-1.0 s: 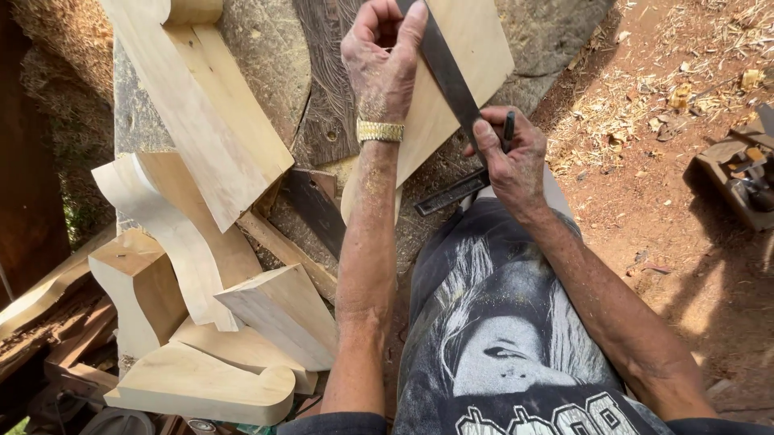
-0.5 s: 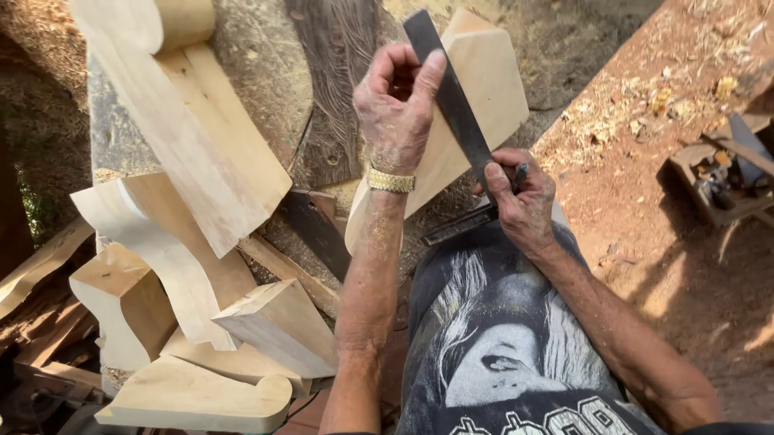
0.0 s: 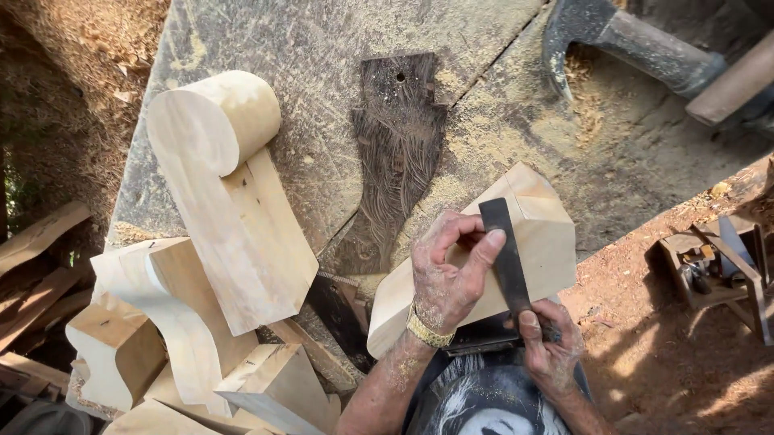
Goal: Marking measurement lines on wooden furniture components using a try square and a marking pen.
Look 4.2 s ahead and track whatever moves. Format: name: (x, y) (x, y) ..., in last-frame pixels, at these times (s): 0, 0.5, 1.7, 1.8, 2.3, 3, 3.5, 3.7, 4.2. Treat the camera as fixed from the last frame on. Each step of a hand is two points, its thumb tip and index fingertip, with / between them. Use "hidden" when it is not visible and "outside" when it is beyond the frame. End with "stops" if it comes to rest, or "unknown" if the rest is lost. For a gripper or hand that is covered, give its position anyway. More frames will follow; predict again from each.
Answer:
black metal try square: (512, 278) (510, 267) (511, 267) (510, 267) (514, 267) (516, 263) stops
left hand: (500, 233)/(485, 229) (499, 216)/(489, 212) (497, 215)/(487, 213) (496, 214)/(487, 212) (497, 214)/(486, 209) (500, 214)/(483, 204) (493, 221)/(485, 217) (491, 221)/(478, 216) (486, 222)/(470, 214)
right hand: (526, 314)/(528, 307) (523, 320)/(529, 307) (524, 320)/(530, 309) (524, 320)/(530, 309) (529, 321)/(536, 308) (528, 316)/(538, 307) (531, 318)/(543, 308) (535, 315)/(549, 309) (530, 314)/(544, 306)

